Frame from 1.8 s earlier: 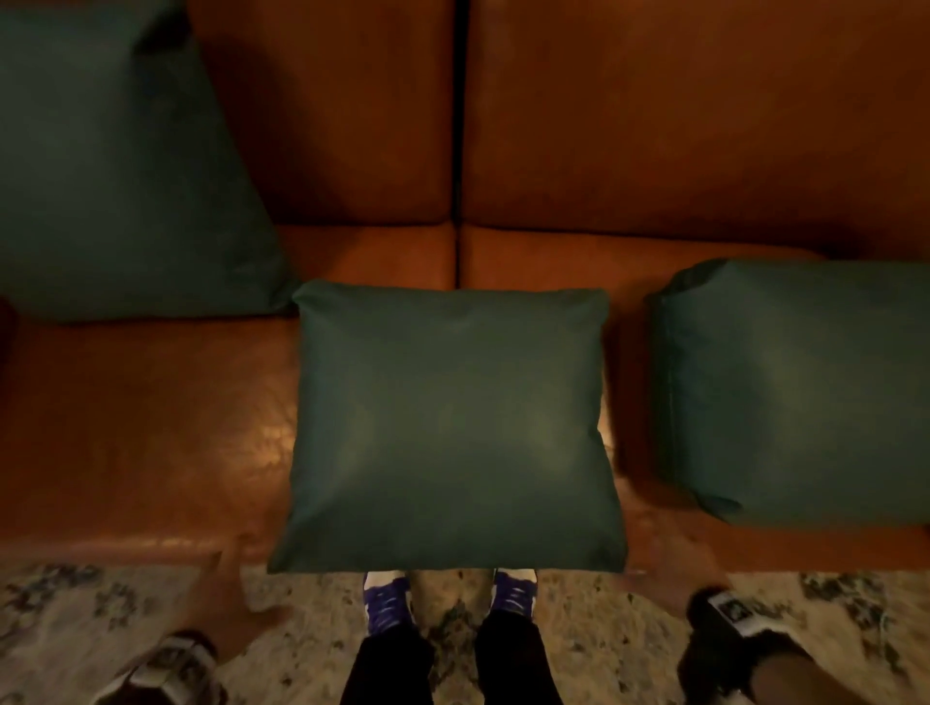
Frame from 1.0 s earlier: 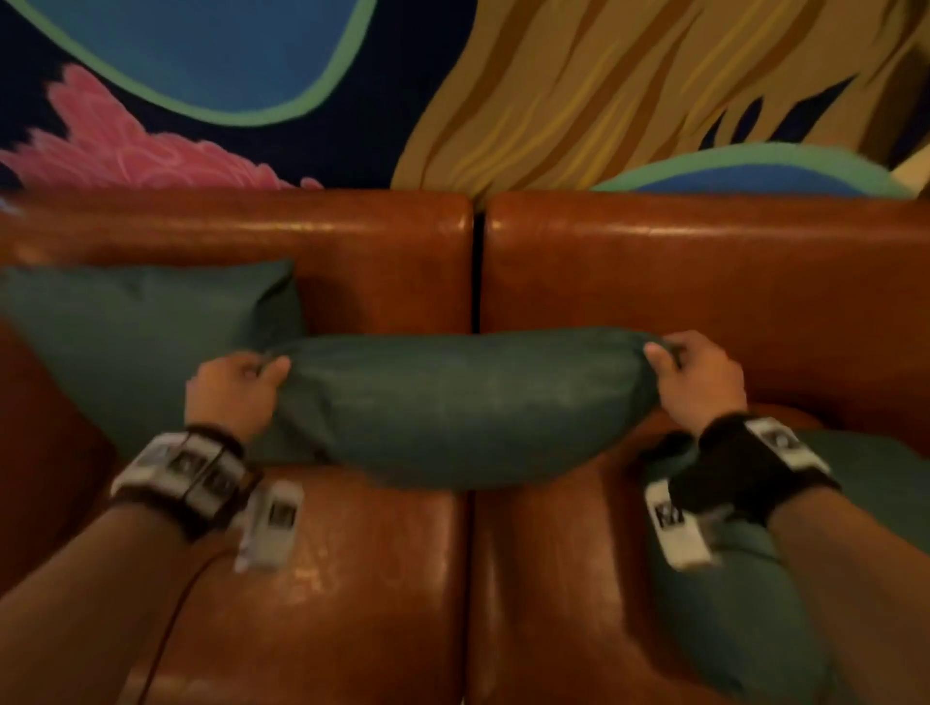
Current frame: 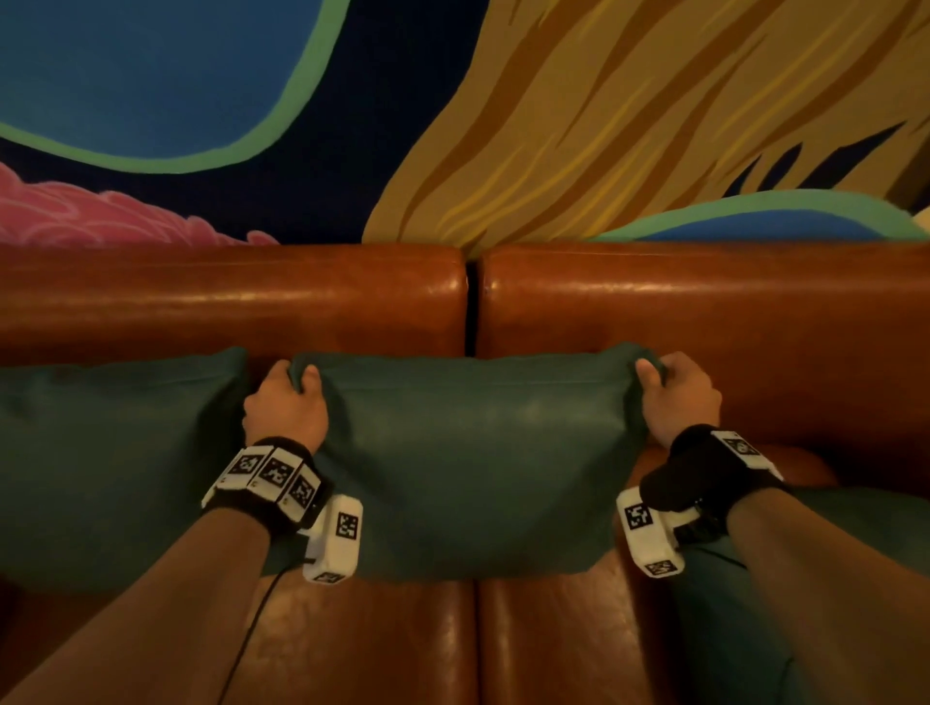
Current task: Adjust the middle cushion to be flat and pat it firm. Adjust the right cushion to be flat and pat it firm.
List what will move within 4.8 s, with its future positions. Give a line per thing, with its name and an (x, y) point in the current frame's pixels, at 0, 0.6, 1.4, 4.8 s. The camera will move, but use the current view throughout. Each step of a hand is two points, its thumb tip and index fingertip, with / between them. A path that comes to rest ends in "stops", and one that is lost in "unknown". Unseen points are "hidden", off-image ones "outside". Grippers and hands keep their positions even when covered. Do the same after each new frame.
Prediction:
dark green cushion: (472, 459) (471, 462) (477, 464) (446, 451)
dark green cushion: (799, 611) (799, 611) (799, 611) (836, 658)
left hand: (309, 367)/(289, 372) (300, 365)/(279, 372) (426, 402)/(410, 370) (701, 582)/(678, 574)
right hand: (647, 359)/(651, 376) (654, 350)/(662, 350) (526, 395)/(538, 369) (849, 634)/(816, 539)

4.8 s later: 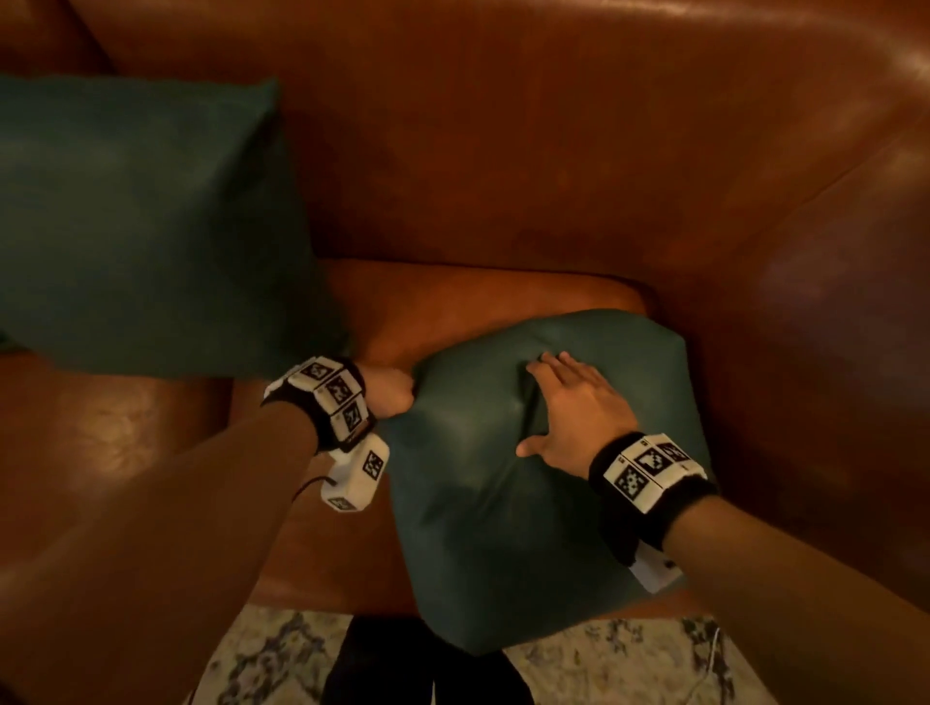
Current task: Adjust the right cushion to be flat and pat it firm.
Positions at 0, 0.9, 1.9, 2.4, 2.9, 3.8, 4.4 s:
dark green cushion: (541, 472) (449, 460) (578, 453) (582, 443) (614, 427) (755, 452) (787, 459)
left hand: (401, 392)/(398, 386) (372, 372)/(358, 362) (560, 549)/(539, 436) (554, 547)/(536, 437) (545, 557)/(539, 447) (644, 361)/(652, 349) (673, 366)/(666, 359)
right hand: (514, 444)/(530, 356) (485, 447)/(502, 364) (629, 356)/(621, 353) (637, 341)/(610, 330) (661, 342)/(641, 335) (692, 354)/(681, 355) (696, 355)/(677, 349)

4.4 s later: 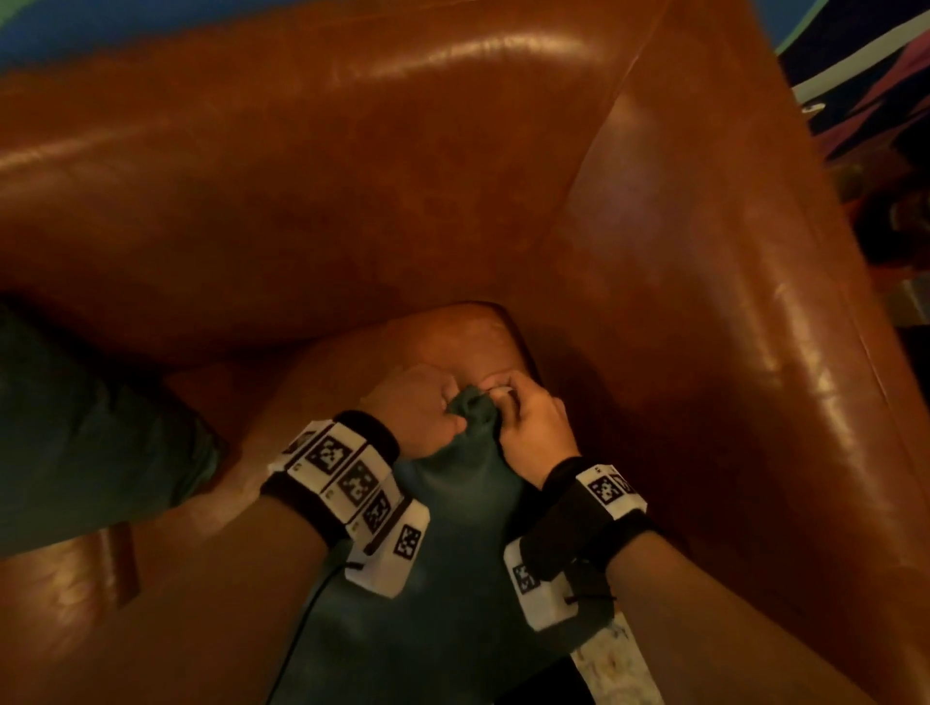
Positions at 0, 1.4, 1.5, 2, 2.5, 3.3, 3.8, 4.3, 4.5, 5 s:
dark green cushion: (429, 574) (404, 510) (392, 499) (367, 531) (342, 586) (357, 574) (361, 573) (355, 571) (364, 576) (356, 577)
left hand: (465, 417)/(455, 412) (309, 665)/(314, 642) (286, 657)/(291, 624) (273, 673)/(275, 669) outside (356, 638)/(348, 535) (360, 627)/(354, 525) (354, 623)/(349, 522) stops
right hand: (498, 390)/(479, 390) (379, 673)/(385, 629) (364, 655)/(373, 612) (367, 638)/(386, 601) (353, 674)/(324, 571) (533, 645)/(526, 624) (513, 647)/(503, 627) (499, 639)/(488, 621) (545, 690)/(537, 683) (528, 647)/(517, 641)

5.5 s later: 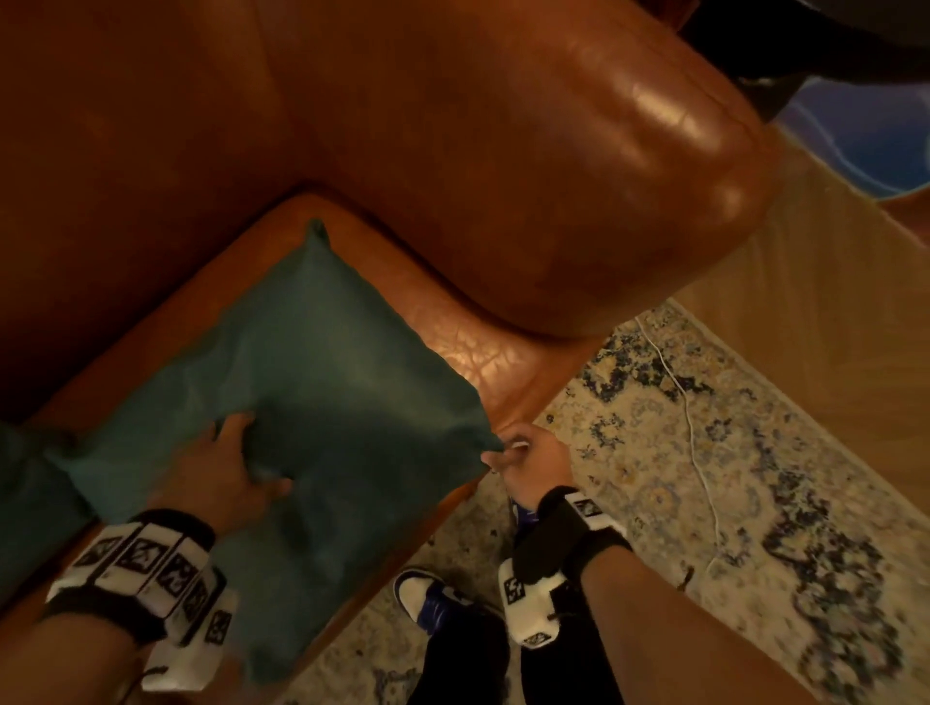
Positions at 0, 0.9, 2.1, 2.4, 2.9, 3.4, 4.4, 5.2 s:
dark green cushion: (283, 443) (296, 428) (297, 423) (299, 420) (286, 426) (325, 448) (299, 459) (285, 458)
left hand: (286, 486)/(246, 424) (469, 412)/(475, 424) (479, 388)/(459, 407) (489, 388)/(479, 403) (445, 413)/(429, 378) (262, 524)/(177, 510) (201, 428)/(178, 404) (284, 462)/(252, 422)
right hand: (493, 461)/(494, 450) (471, 451)/(470, 441) (508, 445)/(509, 441) (479, 425)/(483, 417) (470, 425)/(464, 426) (472, 389)/(489, 388) (303, 452)/(270, 378) (279, 471)/(242, 391)

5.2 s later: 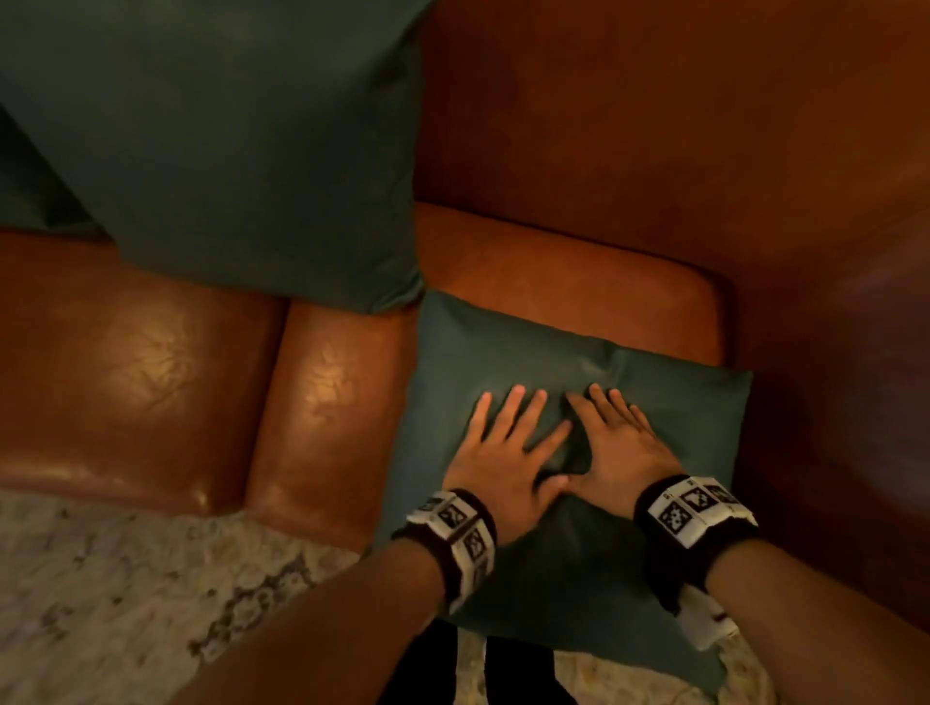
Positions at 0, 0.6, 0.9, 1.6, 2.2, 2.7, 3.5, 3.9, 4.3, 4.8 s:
dark green cushion: (564, 480) (557, 490) (555, 493) (558, 491) (549, 474) (541, 474) (585, 402) (565, 434) stops
left hand: (562, 483)/(561, 420) (550, 530)/(529, 470) (431, 518)/(388, 477) (557, 484)/(535, 426) (547, 477)/(552, 422) (501, 495)/(492, 403) (453, 452)/(420, 436) (419, 516)/(405, 509) (359, 526)/(338, 516) (414, 533)/(408, 542)
right hand: (542, 475)/(569, 386) (560, 472)/(579, 395) (674, 418)/(701, 384) (580, 488)/(574, 419) (656, 568)/(677, 532) (693, 626)/(732, 619) (704, 518)/(722, 496) (739, 619)/(737, 617) (704, 636)/(726, 626) (699, 649)/(687, 638)

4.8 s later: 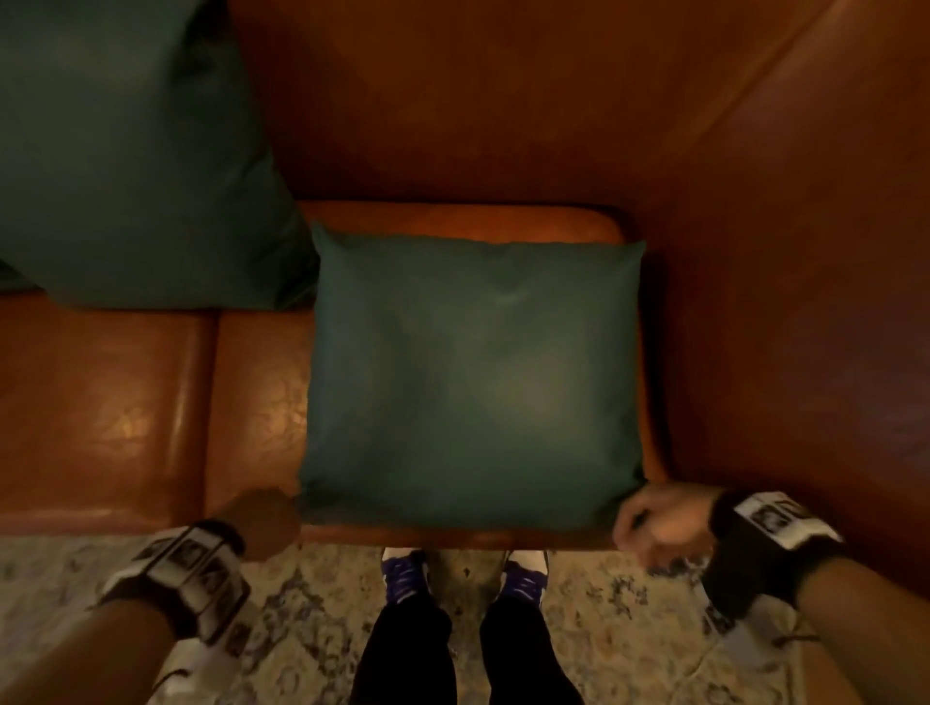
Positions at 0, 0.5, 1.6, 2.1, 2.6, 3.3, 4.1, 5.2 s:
dark green cushion: (474, 381) (474, 381) (471, 238) (477, 390) (479, 436) (469, 414) (469, 426) (471, 422)
left hand: (331, 499)/(334, 512) (301, 272)/(332, 291) (216, 105)/(212, 152) unknown
right hand: (614, 561)/(610, 555) (688, 249)/(662, 254) (713, 120)/(754, 101) (643, 519)/(641, 490) (600, 455)/(629, 418) (476, 422)/(510, 328) (433, 401)/(443, 324) (586, 304)/(609, 272)

